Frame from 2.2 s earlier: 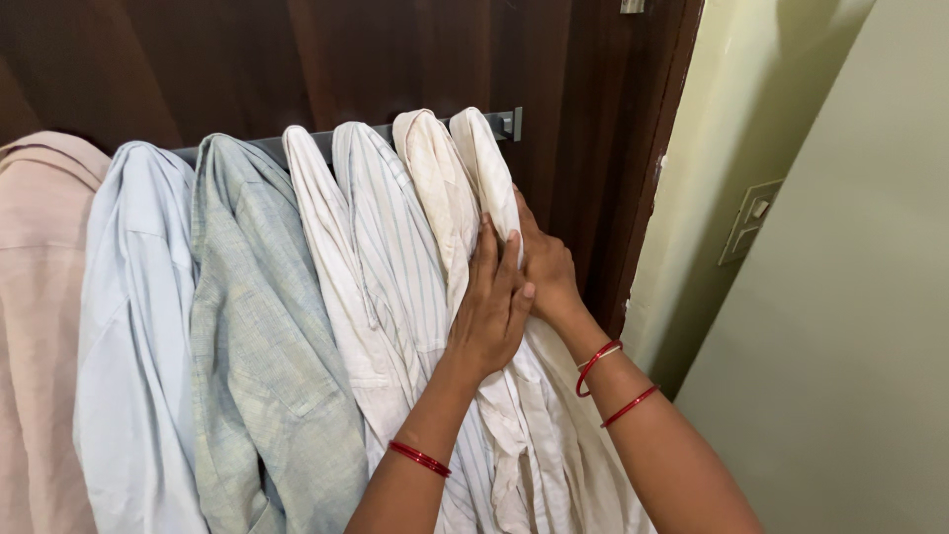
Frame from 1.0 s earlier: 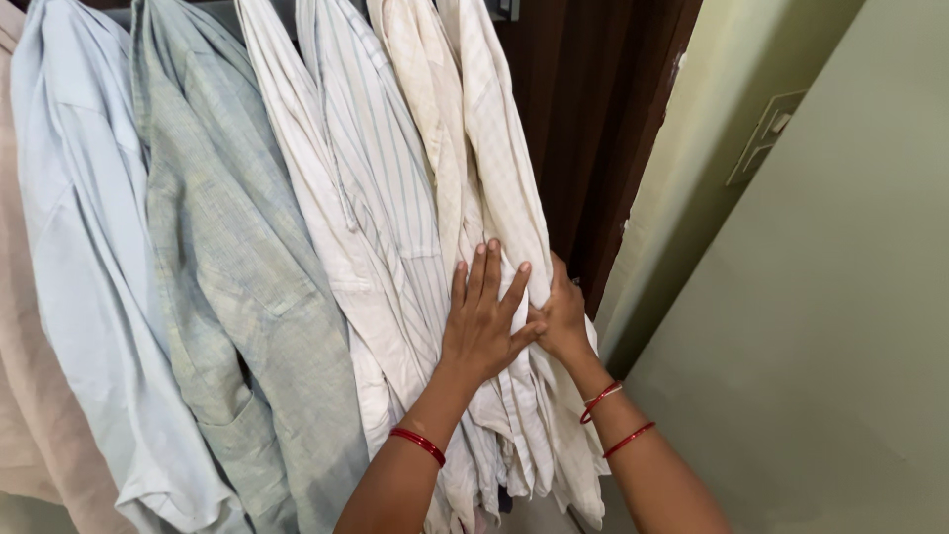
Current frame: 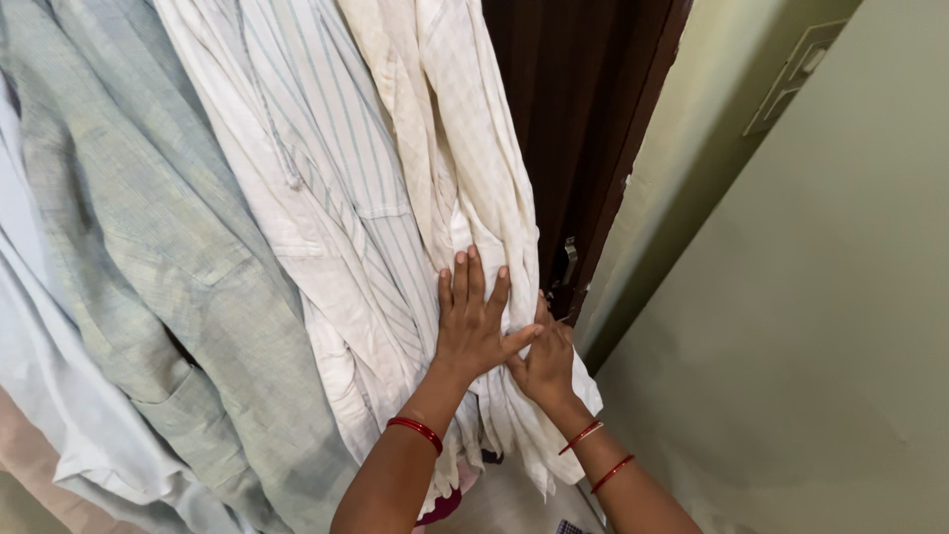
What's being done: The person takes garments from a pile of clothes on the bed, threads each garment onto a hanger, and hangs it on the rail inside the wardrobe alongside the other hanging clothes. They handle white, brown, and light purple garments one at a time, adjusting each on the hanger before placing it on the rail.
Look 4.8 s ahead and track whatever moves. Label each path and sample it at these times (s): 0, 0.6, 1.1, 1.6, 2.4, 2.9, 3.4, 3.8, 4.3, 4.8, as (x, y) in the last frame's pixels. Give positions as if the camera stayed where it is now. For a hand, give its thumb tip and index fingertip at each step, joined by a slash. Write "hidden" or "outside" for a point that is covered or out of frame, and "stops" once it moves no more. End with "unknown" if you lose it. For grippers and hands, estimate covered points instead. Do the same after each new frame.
white checked shirt: (489, 163) (484, 188) (481, 207) (481, 218) (540, 381) (539, 428) (579, 446) stops
left hand: (541, 326)/(503, 262) (534, 362)/(507, 310) (513, 362)/(497, 329) (511, 397)/(492, 371) (512, 449)/(501, 424) (485, 461)/(492, 457) outside/(571, 533) outside outside outside
right hand: (499, 349)/(540, 295) (497, 377)/(532, 324) (507, 367)/(521, 333) (510, 395)/(517, 371) (510, 468)/(505, 460) outside/(491, 522) outside outside outside outside

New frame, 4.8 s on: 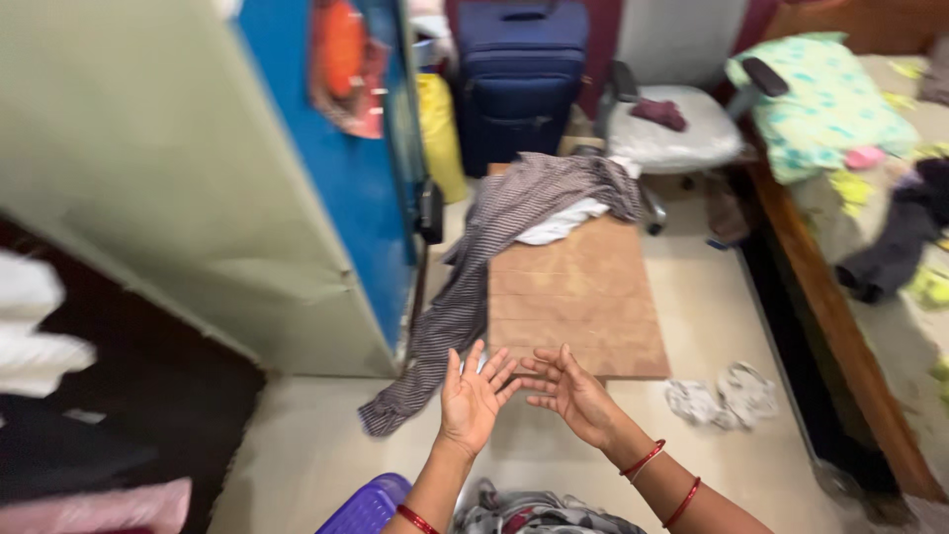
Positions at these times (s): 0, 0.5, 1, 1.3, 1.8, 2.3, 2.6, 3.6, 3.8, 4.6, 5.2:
left hand: (448, 346)/(485, 333) (624, 336)/(652, 335) (741, 343)/(767, 362) (815, 337)/(842, 369) (878, 324)/(900, 361) outside outside outside outside outside outside
right hand: (569, 347)/(534, 354) (777, 379)/(715, 373) (930, 454)/(850, 417) outside/(922, 431) outside outside outside outside outside outside outside

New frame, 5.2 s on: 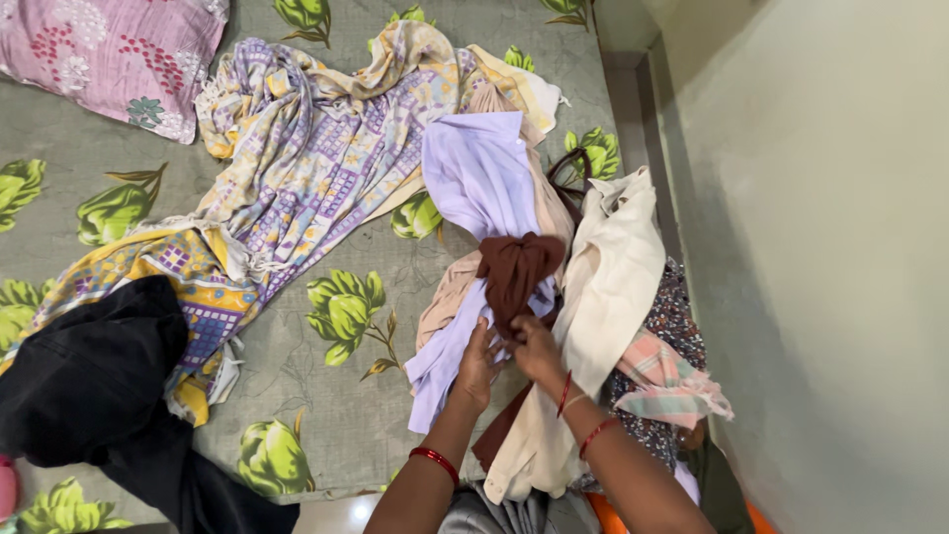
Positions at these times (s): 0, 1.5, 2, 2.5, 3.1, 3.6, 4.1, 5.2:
brown garment: (516, 276) (520, 521) outside outside outside outside outside outside
left hand: (480, 320)/(489, 320) (466, 501)/(482, 506) outside outside outside outside outside outside
right hand: (506, 341)/(512, 318) (509, 529)/(506, 526) outside outside outside outside outside outside

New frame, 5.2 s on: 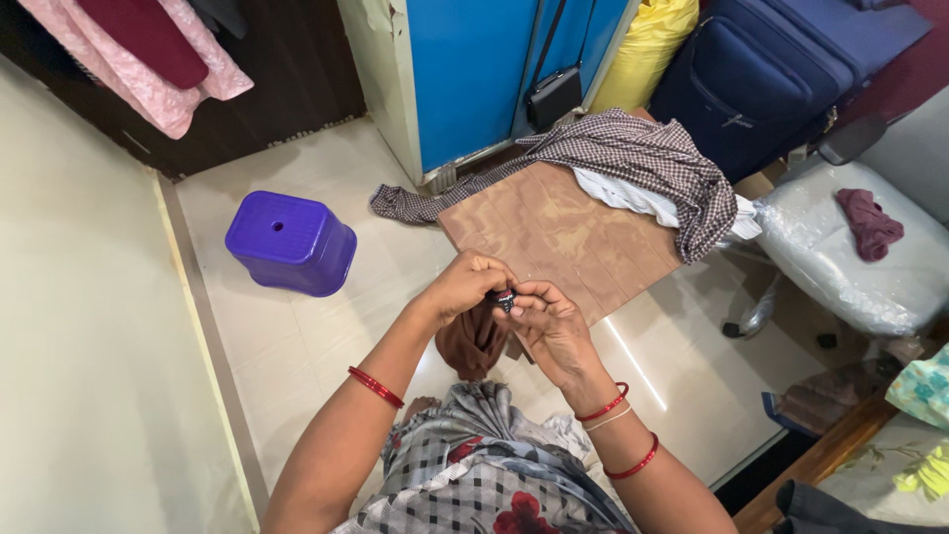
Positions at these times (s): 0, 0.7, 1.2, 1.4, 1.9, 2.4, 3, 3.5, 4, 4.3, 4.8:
brown garment: (472, 341) (427, 331) (352, 295) (324, 289) (277, 271) (230, 252) (217, 211) (215, 176) (193, 154) (183, 158) (99, 138)
left hand: (508, 278)/(521, 288) (461, 269)/(477, 277) (393, 230)/(408, 240) (367, 221)/(382, 229) (311, 205)/(327, 214) (263, 196)/(281, 203) (223, 143)/(240, 146) (189, 115)/(199, 102) (156, 95)/(147, 80) (153, 90)/(154, 87) (50, 70)/(37, 66)
right hand: (519, 309)/(521, 289) (476, 297)/(477, 277) (408, 261)/(408, 240) (381, 250)/(381, 230) (323, 227)/(324, 211) (273, 216)/(272, 198) (247, 153)/(238, 139) (226, 122)/(215, 113) (206, 106)/(196, 102) (171, 100)/(169, 99) (60, 85)/(47, 74)

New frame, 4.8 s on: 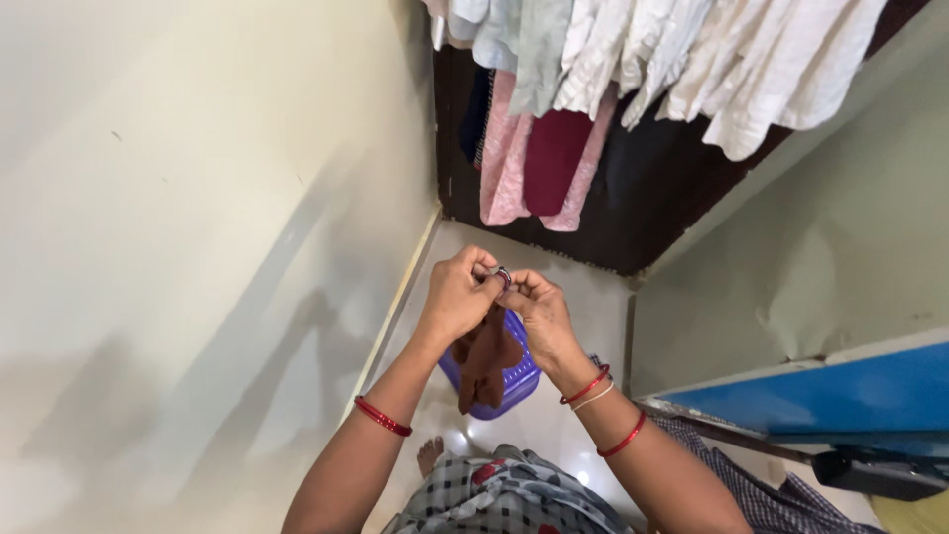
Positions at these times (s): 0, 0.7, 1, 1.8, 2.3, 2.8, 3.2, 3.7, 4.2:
brown garment: (485, 356) (426, 297) (418, 298) (492, 231) (586, 158) (687, 109) (696, 85) (703, 53) (722, 27)
left hand: (500, 274)/(493, 262) (436, 235)/(434, 206) (428, 233)/(430, 205) (507, 178)/(504, 186) (607, 125)/(601, 134) (690, 87)/(691, 94) (734, 49)/(737, 57) (763, 14)/(768, 21) outside/(786, 3)
right hand: (496, 291)/(496, 277) (439, 236)/(443, 229) (434, 228)/(437, 225) (520, 169)/(521, 165) (611, 136)/(611, 128) (717, 90)/(718, 82) (751, 72)/(769, 64) (769, 41)/(766, 25) outside

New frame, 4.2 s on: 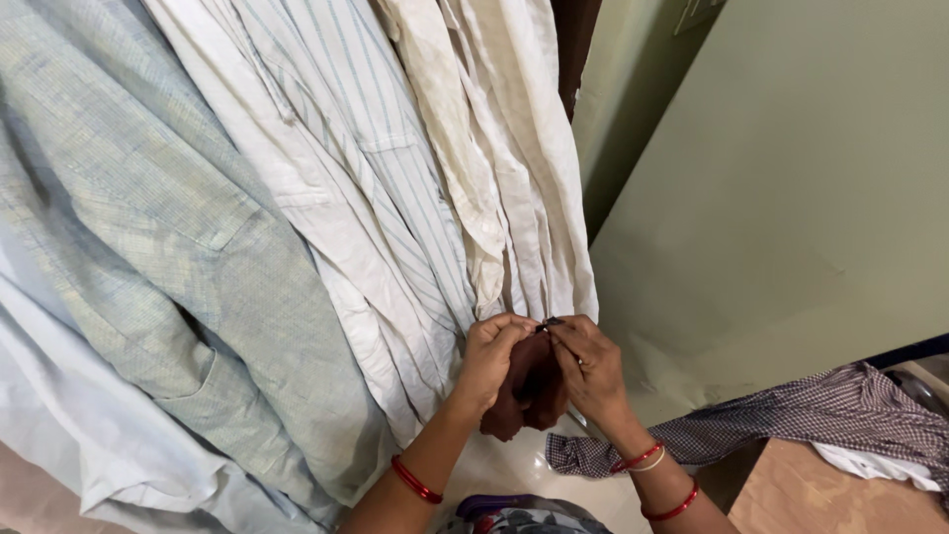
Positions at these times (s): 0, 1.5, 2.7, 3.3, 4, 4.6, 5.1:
brown garment: (528, 386) (546, 328) (521, 120) (508, 102) (500, 121) (512, 146) (508, 136)
left hand: (525, 324)/(539, 325) (529, 256)/(536, 236) outside outside outside (516, 149)/(483, 118) (509, 238)/(492, 197)
right hand: (558, 338)/(550, 326) (553, 227)/(550, 213) outside outside outside (491, 98)/(502, 54) (498, 183)/(515, 154)

